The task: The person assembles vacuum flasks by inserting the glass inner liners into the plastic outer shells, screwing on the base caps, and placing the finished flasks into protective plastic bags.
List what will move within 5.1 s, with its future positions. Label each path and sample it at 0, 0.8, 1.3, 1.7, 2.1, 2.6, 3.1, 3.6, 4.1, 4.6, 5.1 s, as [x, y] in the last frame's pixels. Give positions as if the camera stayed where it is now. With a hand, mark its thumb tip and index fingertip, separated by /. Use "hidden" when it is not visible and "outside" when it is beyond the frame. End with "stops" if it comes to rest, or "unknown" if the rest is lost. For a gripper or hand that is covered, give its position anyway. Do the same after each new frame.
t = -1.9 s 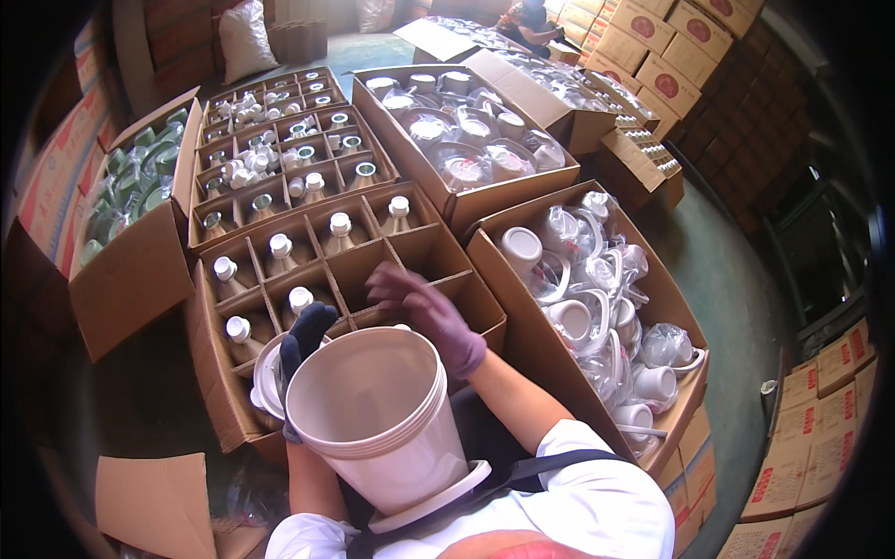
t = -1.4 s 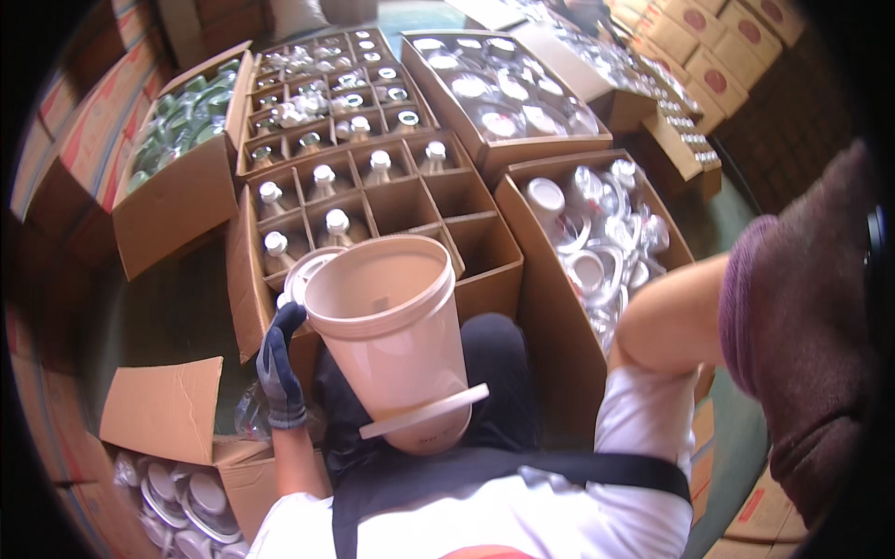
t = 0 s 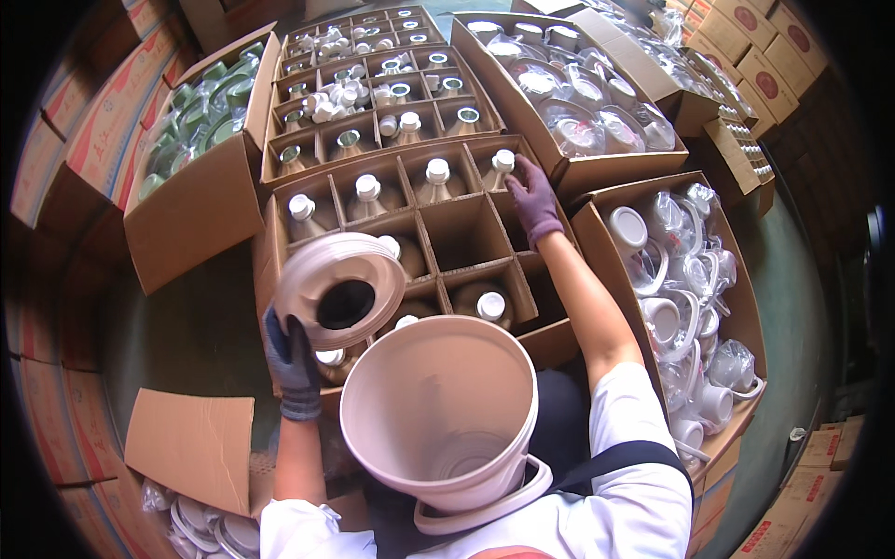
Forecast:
beige plastic flask shell with handle: [445, 419] [445, 419] [445, 419] [489, 441] [489, 447] [489, 447] [489, 447] [487, 441] [497, 447] [487, 437] [478, 450]
round beige base cap: [340, 291] [305, 241] [276, 178] [248, 405] [285, 381] [278, 362] [469, 309] [488, 358] [498, 354] [476, 343] [455, 343]
silver glass flask liner: [498, 175] [512, 143] [543, 145] [472, 277] [488, 362] [468, 378] [475, 390] hidden hidden hidden hidden
left hand: [304, 326]/[287, 302] [363, 235]/[382, 205] [450, 132]/[400, 81] [351, 339]/[339, 293] [342, 323]/[357, 284] [307, 291]/[349, 257] [364, 371]/[368, 242] [417, 408]/[409, 329] [513, 417]/[495, 371] [450, 372]/[446, 345] [337, 299]/[393, 268]
right hand: [498, 182]/[508, 160] [518, 133]/[537, 89] [615, 415]/[613, 226] [576, 399]/[571, 317] [506, 272]/[493, 232] [474, 380]/[445, 334] [574, 279]/[537, 215] [561, 340]/[537, 280] [571, 301]/[503, 268] [521, 323]/[497, 303] [521, 304]/[485, 281]

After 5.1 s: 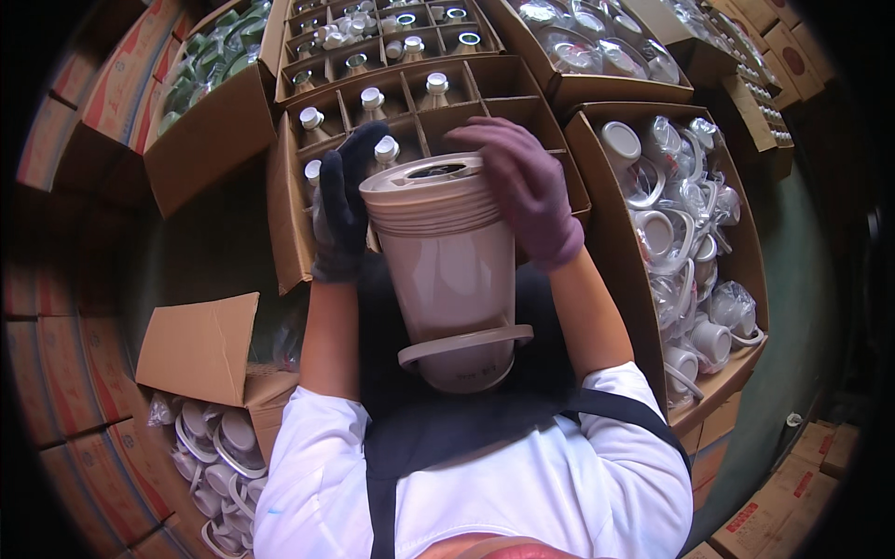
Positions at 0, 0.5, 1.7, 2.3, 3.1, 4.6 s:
beige plastic flask shell with handle: [450, 286] [456, 278] [458, 284] [453, 289] [454, 314] [520, 376]
round beige base cap: [434, 177] [447, 178] [450, 188] [442, 195] [447, 219] [590, 354]
left hand: [341, 154]/[393, 135] [332, 189]/[377, 143] [375, 204]/[385, 157] [327, 205]/[335, 170] [396, 263]/[423, 228] [471, 324]/[491, 301]
right hand: [497, 154]/[469, 139] [554, 145]/[499, 135] [568, 133]/[491, 140] [576, 139]/[497, 124] [525, 158]/[462, 170] [580, 342]/[620, 341]

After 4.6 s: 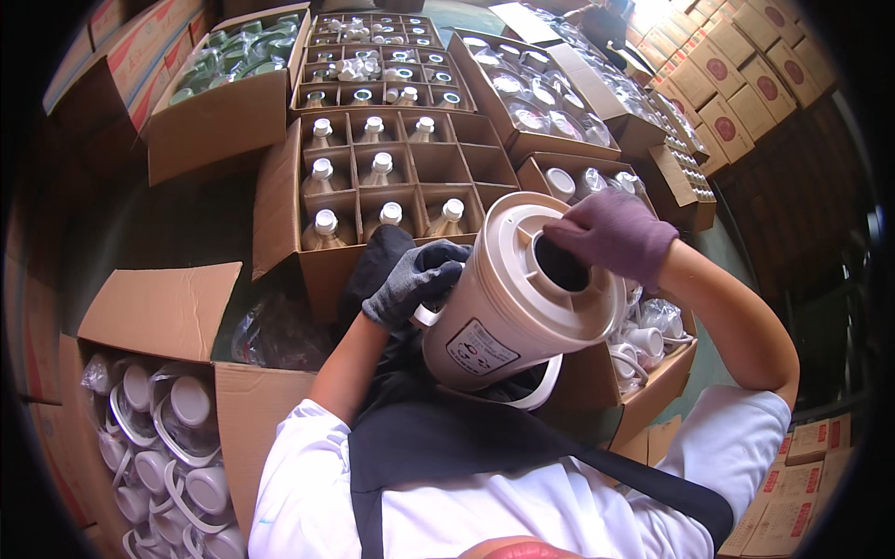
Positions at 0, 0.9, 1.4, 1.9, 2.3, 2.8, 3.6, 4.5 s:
beige plastic flask shell with handle: [496, 319] [495, 338] [490, 338] [498, 327] [516, 302] [498, 300] [503, 306] [481, 305]
round beige base cap: [557, 266] [575, 324] [572, 323] [564, 303] [566, 231] [539, 225] [540, 233] [508, 225]
left hand: [459, 268]/[469, 261] [486, 309]/[492, 289] [485, 310]/[489, 288] [483, 298]/[485, 265] [483, 269]/[472, 237] [481, 292]/[469, 249] [460, 314]/[467, 255] [428, 302]/[440, 256]
right hand: [552, 240]/[576, 249] [592, 308]/[569, 303] [595, 326]/[574, 320] [578, 299]/[582, 288] [590, 249]/[580, 233] [548, 228]/[561, 231] [547, 232]/[563, 236] [512, 217]/[517, 215]

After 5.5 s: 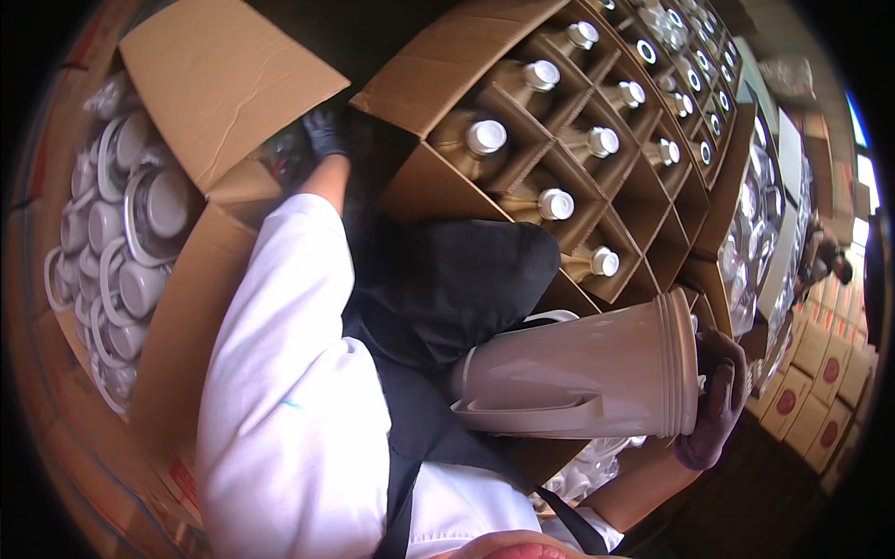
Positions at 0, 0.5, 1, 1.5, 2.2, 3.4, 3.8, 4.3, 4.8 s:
beige plastic flask shell with handle: [573, 375] [570, 363] [561, 355] [561, 355] [543, 330] [621, 528] [603, 518] [648, 475] [638, 493]
round beige base cap: [685, 361] [673, 341] [666, 326] [666, 326] [675, 287] hidden hidden hidden hidden
clear plastic bag: [287, 151] [414, 277] [739, 244] [654, 371] [621, 340] [637, 534] [626, 514] [657, 496] [647, 512]
left hand: [355, 130]/[339, 112] [473, 188]/[487, 147] [692, 151]/[698, 152] [541, 338]/[587, 285] [459, 258]/[477, 241] [603, 512]/[588, 502] [640, 423]/[650, 427] [664, 421]/[674, 422] [599, 476]/[620, 458]
right hand: [731, 368]/[713, 340] [734, 331]/[730, 286] [794, 306]/[793, 292] [552, 423]/[578, 410] [467, 469]/[472, 468] [648, 547]/[658, 538] [634, 545]/[641, 540] [667, 489]/[669, 492] [649, 503]/[656, 512]

